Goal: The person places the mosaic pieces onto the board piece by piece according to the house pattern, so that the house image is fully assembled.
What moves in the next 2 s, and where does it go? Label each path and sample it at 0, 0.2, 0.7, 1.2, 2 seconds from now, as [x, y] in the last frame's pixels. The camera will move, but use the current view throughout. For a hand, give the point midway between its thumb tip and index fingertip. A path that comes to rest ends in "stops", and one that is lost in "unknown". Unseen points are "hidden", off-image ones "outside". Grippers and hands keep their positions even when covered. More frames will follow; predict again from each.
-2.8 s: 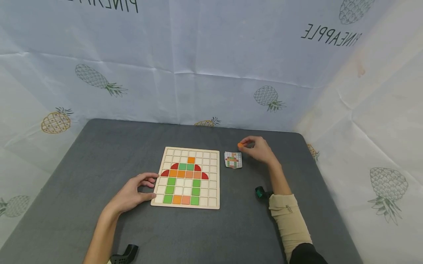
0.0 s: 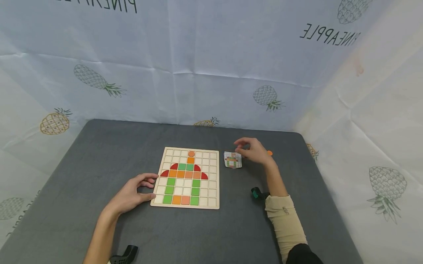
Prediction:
round orange mosaic piece: [270, 153] [270, 153] [270, 153] [269, 154] [234, 147]
right hand: [236, 148] [247, 148] [267, 153] [268, 156] [233, 149]

